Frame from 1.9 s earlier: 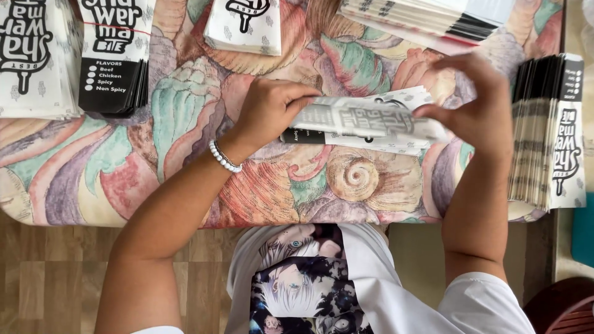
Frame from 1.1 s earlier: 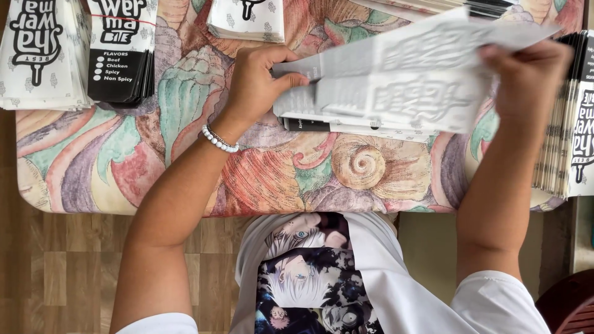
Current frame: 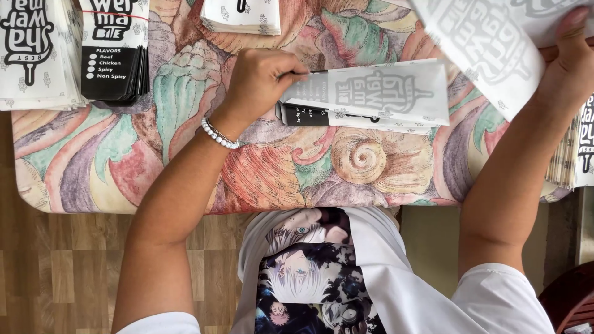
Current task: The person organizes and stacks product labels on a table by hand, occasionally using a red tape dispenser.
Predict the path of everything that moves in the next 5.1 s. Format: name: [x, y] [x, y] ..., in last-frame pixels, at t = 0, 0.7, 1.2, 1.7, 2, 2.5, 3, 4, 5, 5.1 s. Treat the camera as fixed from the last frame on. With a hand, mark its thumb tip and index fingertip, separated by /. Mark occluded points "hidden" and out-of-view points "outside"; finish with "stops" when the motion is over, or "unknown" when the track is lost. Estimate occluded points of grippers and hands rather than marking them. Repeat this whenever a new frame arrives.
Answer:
fanned pile of printed wrappers: [353, 120] [353, 120] [353, 120] [358, 98] [359, 104] [360, 105] [361, 107] [354, 126] stops
printed shawarma paper wrapper: [483, 37] [421, 53] [380, 84] [348, 110] [351, 110] [354, 112] [361, 104] hidden hidden hidden
printed shawarma paper wrapper: hidden hidden hidden [585, 93] [587, 84] [487, 30] [407, 40] [389, 75] [460, 46] [433, 62]
left hand: [311, 74]/[307, 73] [314, 86]/[315, 79] [304, 69]/[312, 68] [338, 133]/[348, 74] [329, 112]/[345, 83] [321, 134]/[335, 104] [308, 98]/[331, 91] [304, 70]/[304, 61] [310, 114]/[306, 90] [309, 110]/[304, 58]
right hand: [578, 7]/[567, 4] [500, 29]/[512, 7] [439, 94]/[443, 73] [557, 131]/[583, 125] [581, 128]/[584, 137] [526, 46]/[535, 43] [456, 52]/[456, 49] [467, 79]/outside [559, 29]/[575, 8] [533, 39]/[556, 20]

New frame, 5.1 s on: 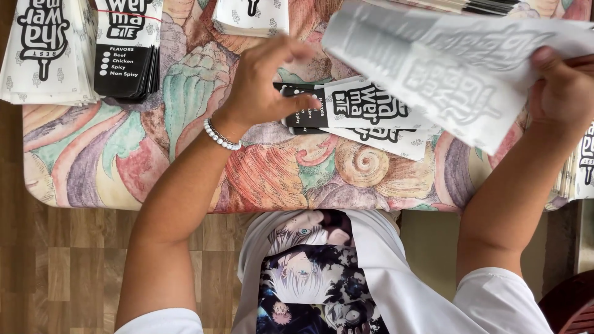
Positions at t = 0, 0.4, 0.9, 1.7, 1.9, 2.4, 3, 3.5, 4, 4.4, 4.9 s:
fanned pile of printed wrappers: [367, 133] [367, 133] [367, 133] [362, 112] [357, 114] [364, 128] stops
printed shawarma paper wrapper: [436, 70] [418, 84] [402, 90] [364, 106] [361, 106] [361, 107] hidden hidden hidden hidden hidden
printed shawarma paper wrapper: hidden hidden hidden [587, 104] [589, 105] [423, 83] [399, 92] [402, 88] [416, 94] [459, 66] [436, 77]
left hand: [318, 112]/[313, 62] [308, 67]/[318, 70] [294, 65]/[311, 63] [334, 135]/[353, 114] [342, 131]/[346, 94] [334, 103]/[332, 53] [325, 82]/[323, 61] [324, 81]/[317, 62] [328, 89]/[309, 75] [317, 80]/[316, 75] [330, 99]/[330, 43]
right hand: [535, 50]/[557, 32] [509, 53]/[519, 32] [462, 100]/[451, 83] [566, 132]/[572, 132] [570, 130]/[571, 138] [450, 113]/[471, 102] [454, 84]/[502, 17] [484, 64]/[512, 47] [483, 75]/[507, 20] [552, 45]/[560, 29] [508, 51]/[523, 38]

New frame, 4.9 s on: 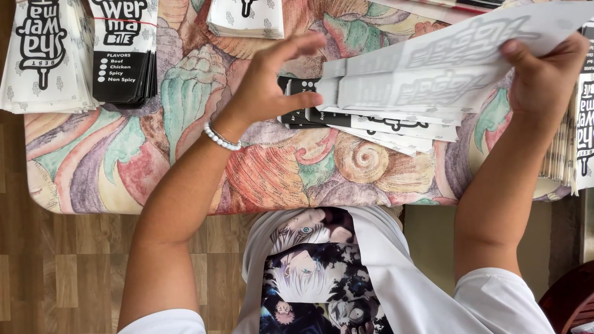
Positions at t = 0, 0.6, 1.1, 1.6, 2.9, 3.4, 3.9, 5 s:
fanned pile of printed wrappers: [362, 127] [362, 127] [352, 115] [356, 111] [406, 118] stops
printed shawarma paper wrapper: [432, 72] [408, 83] [366, 104] [359, 108] hidden hidden hidden hidden
printed shawarma paper wrapper: hidden hidden [583, 88] outside [375, 83] [396, 77] [411, 90] hidden
left hand: [324, 97]/[323, 42] [297, 72]/[311, 89] [334, 138]/[349, 95] [326, 140]/[337, 72] [300, 68]/[285, 63] [300, 73]/[298, 65] [305, 89]/[307, 33] [316, 113]/[319, 107]
right hand: [503, 44]/[518, 30] [470, 82]/[468, 67] [543, 115]/[578, 121] [589, 105]/[587, 138] [443, 63]/[454, 46] [526, 35]/[545, 37] [512, 56]/[537, 40] unknown

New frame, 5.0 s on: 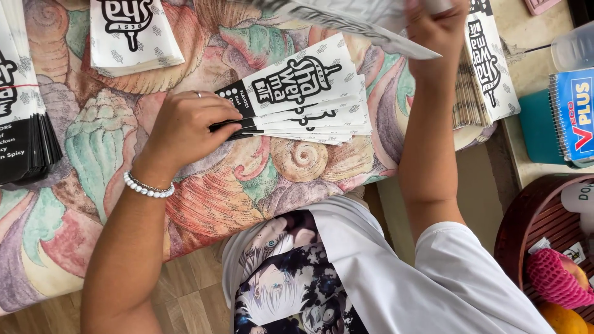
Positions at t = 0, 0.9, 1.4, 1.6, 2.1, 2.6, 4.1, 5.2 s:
fanned pile of printed wrappers: [283, 107] [279, 106] [288, 128] [288, 128] [288, 128] [288, 128] [288, 128] [282, 104]
printed shawarma paper wrapper: [484, 51] [481, 41] [383, 23] [279, 101] [288, 74] [292, 66] [351, 14] [284, 92]
left hand: [242, 125]/[243, 119] [270, 135]/[279, 98] [258, 117]/[246, 70] [245, 120]/[234, 75] [221, 92]/[215, 86] [212, 86]/[193, 85] [209, 96]/[226, 89] [265, 147]/[255, 82]

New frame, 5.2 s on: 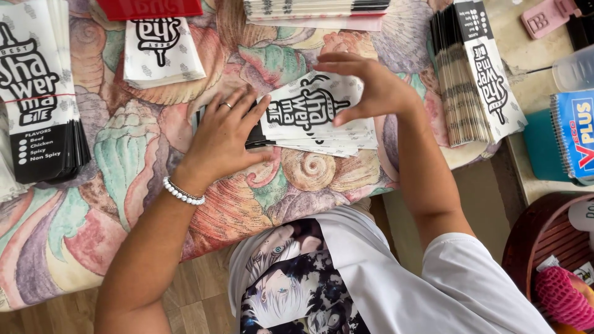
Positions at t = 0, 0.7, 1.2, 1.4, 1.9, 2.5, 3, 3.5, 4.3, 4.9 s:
left hand: [275, 155]/[269, 95] [275, 152]/[270, 89] [283, 155]/[279, 72] [286, 56]/outside outside outside outside outside outside outside
right hand: [338, 126]/[313, 69] [310, 154]/[284, 87] [311, 62]/[301, 14] outside outside outside outside outside outside outside

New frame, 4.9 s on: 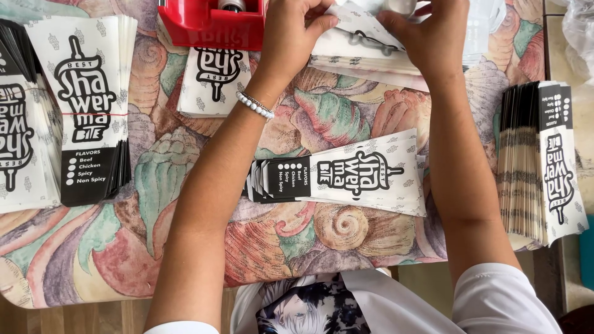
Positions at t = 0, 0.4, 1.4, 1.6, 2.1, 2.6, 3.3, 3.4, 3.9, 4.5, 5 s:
small white bottle: [401, 5] [382, 24] [400, 10] hidden hidden hidden hidden hidden hidden hidden hidden
unfolded printed wrapper sheet: [371, 20] [546, 6] [371, 112] [368, 120] [356, 173] [367, 175] [375, 176] [388, 208] [358, 219] [368, 253] [358, 189]
left hand: [339, 18]/[323, 21] outside [274, 116]/[251, 99] [291, 123]/[258, 76] [285, 117]/[280, 93] [283, 117]/[290, 105] [284, 115]/[292, 100] [285, 115]/[292, 101] [281, 118]/[290, 111] [286, 138]/[291, 116] [307, 108]/[312, 91]
right hand: [380, 13]/outside [361, 31]/[393, 23] [416, 95]/[419, 79] [420, 97]/[424, 78] [409, 96]/[412, 71] [404, 99]/[429, 48] [408, 98]/[440, 52] [417, 100]/[452, 65] [395, 68]/[398, 80] [401, 68]/[410, 83] [350, 111]/[350, 105]

